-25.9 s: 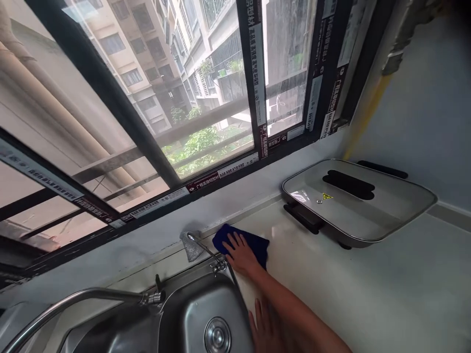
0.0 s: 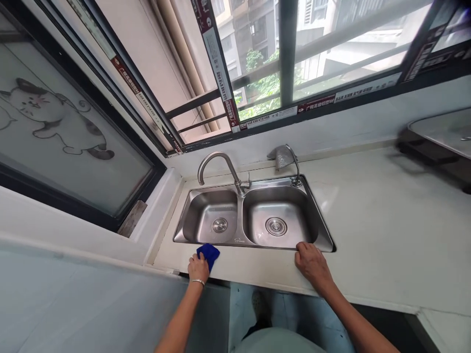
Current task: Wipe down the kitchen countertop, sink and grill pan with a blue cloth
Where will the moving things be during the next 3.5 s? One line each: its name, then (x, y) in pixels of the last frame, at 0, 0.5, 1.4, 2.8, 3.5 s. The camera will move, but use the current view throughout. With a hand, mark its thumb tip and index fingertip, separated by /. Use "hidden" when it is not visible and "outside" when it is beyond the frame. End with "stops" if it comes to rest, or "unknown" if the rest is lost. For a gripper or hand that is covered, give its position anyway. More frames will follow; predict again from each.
blue cloth: (208, 255) (239, 254) (245, 225) (244, 236) (266, 240)
left hand: (204, 261)/(201, 254) (235, 255)/(235, 247) (241, 224)/(242, 220) (241, 235)/(246, 232) (260, 243)/(268, 241)
right hand: (301, 252)/(298, 254) (300, 252)/(298, 254) (301, 254)/(295, 248) (299, 251)/(292, 247) (373, 272)/(390, 260)

